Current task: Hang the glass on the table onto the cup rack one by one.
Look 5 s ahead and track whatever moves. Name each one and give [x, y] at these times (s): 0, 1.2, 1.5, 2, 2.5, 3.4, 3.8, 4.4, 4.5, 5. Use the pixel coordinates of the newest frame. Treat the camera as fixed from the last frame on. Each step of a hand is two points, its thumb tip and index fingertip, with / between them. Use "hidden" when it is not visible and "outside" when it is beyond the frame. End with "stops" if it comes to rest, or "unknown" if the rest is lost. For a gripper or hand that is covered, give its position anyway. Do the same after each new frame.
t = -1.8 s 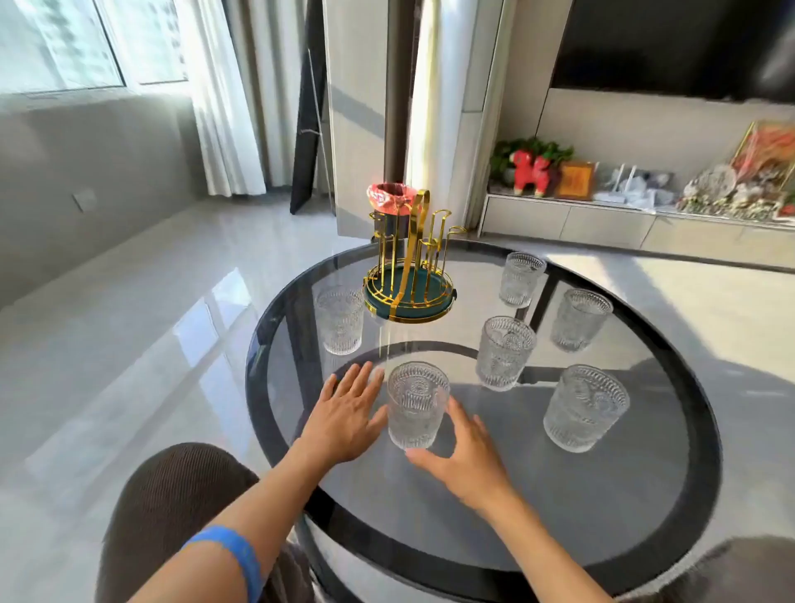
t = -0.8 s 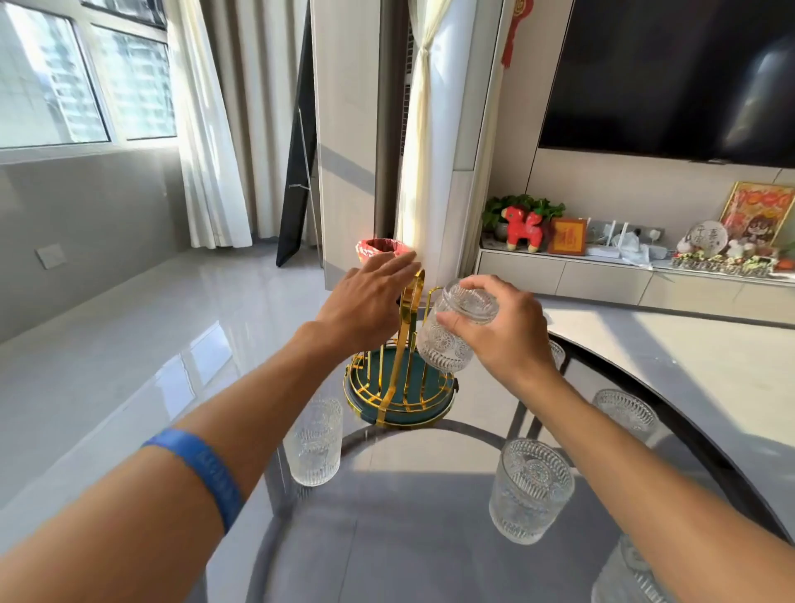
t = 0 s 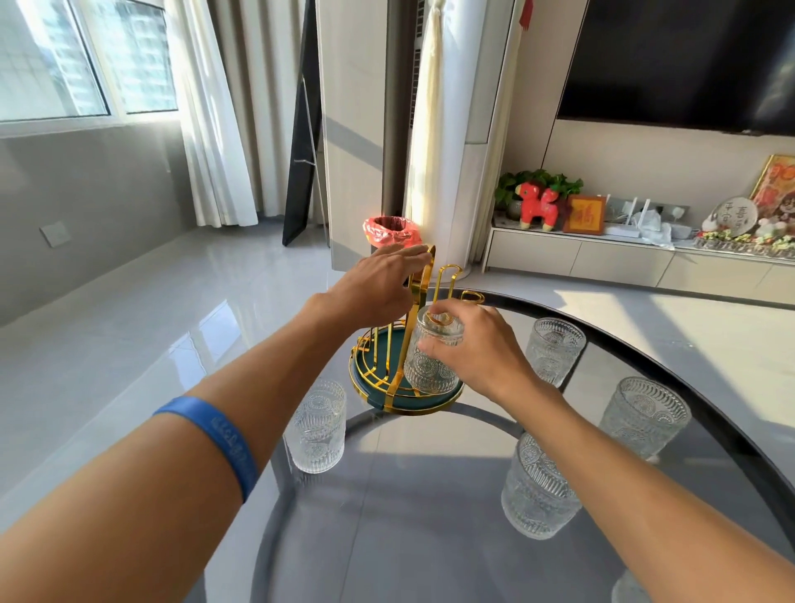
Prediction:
ribbed clear glass: [316, 425] [494, 350] [546, 252] [489, 299] [494, 331] stops
ribbed clear glass: [542, 489] [542, 489] [542, 489] [542, 489] [542, 489] [441, 398] [358, 271] [375, 332] stops
left hand: [402, 292]/[430, 254] [473, 378]/[464, 317] [446, 261]/[442, 256] [437, 259]/[439, 257] [458, 274]/[446, 243] [421, 385]/[414, 385] [375, 271]/[344, 232] [391, 344]/[377, 301] [390, 343]/[377, 299] [440, 428]/[433, 354]
right hand: [418, 339]/[429, 308] [504, 318]/[505, 321] [525, 249]/[555, 220] [469, 309]/[482, 263] [476, 339]/[503, 282] [443, 453]/[477, 366] [439, 273]/[436, 237] [446, 295]/[417, 248] [444, 297]/[416, 246] [492, 459]/[483, 394]

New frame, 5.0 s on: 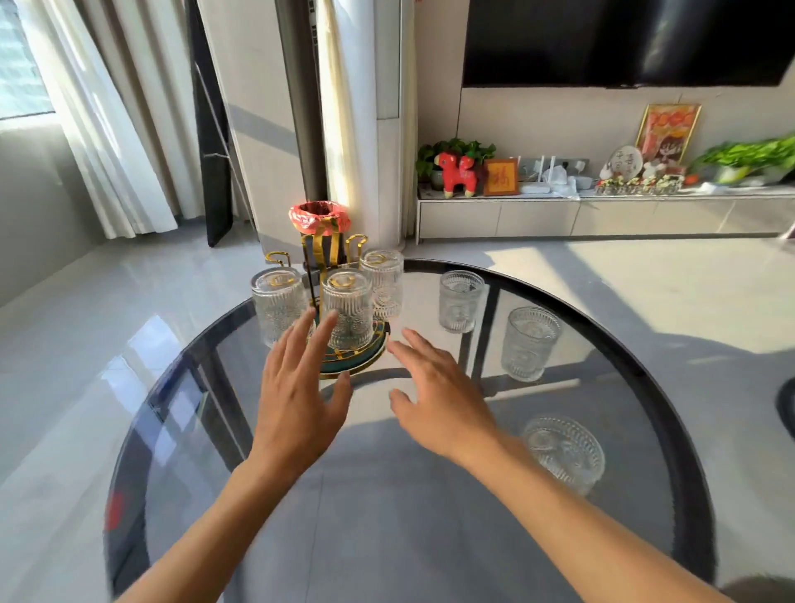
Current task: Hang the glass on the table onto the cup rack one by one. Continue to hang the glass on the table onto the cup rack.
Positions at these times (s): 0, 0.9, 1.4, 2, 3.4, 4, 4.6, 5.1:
ribbed clear glass: [559, 458] [370, 321] [224, 195] [264, 266] [279, 261] stops
ribbed clear glass: [530, 343] [530, 343] [530, 343] [530, 343] [530, 341] [441, 253] [361, 211] [353, 251]
left hand: [348, 376]/[330, 313] [332, 316]/[336, 324] [212, 180]/[194, 176] [295, 265]/[273, 259] [412, 418]/[406, 384] [379, 358]/[394, 339] [315, 223]/[330, 221] [316, 217]/[333, 219]
right hand: [392, 391]/[382, 340] [330, 344]/[384, 291] [312, 233]/[313, 211] [316, 238]/[316, 221] [508, 368]/[533, 341] [442, 262]/[471, 234] [347, 216]/[365, 190] [352, 246]/[356, 242]

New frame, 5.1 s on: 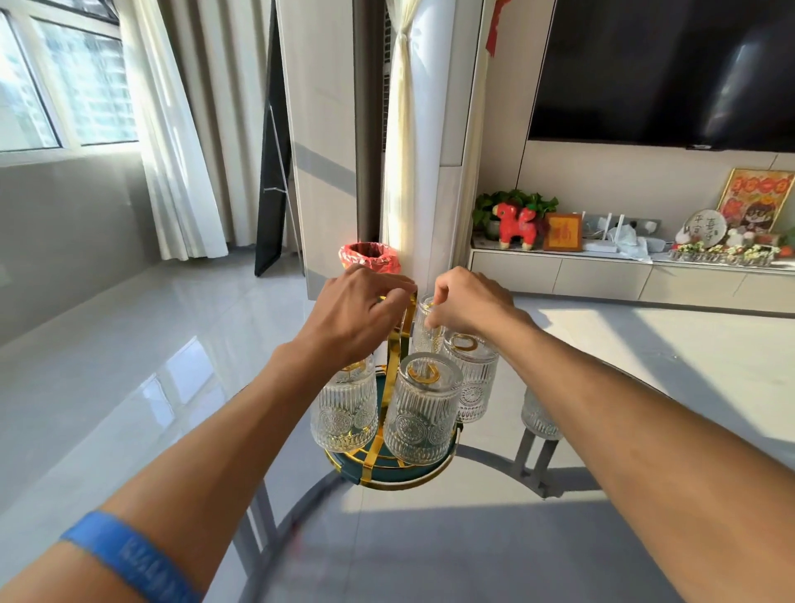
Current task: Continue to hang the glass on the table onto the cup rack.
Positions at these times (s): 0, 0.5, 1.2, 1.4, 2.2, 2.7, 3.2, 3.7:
ribbed clear glass: [431, 326] [445, 317] [445, 317] [445, 317] [445, 317] [445, 317] hidden hidden
ribbed clear glass: [542, 414] [542, 414] [563, 398] [558, 413] [446, 337] [369, 252] [380, 305] [381, 318]
left hand: [401, 289]/[418, 289] [523, 487]/[538, 451] [518, 523]/[507, 469] [514, 523]/[503, 469] [396, 359]/[364, 291] [376, 244]/[366, 198] [385, 297]/[395, 278] [387, 286]/[381, 249]
right hand: [429, 318]/[436, 314] [582, 432]/[576, 438] [535, 428]/[574, 382] [532, 443]/[555, 401] [492, 334]/[461, 311] [397, 338]/[390, 292] [399, 351]/[388, 297] [396, 347]/[386, 281]

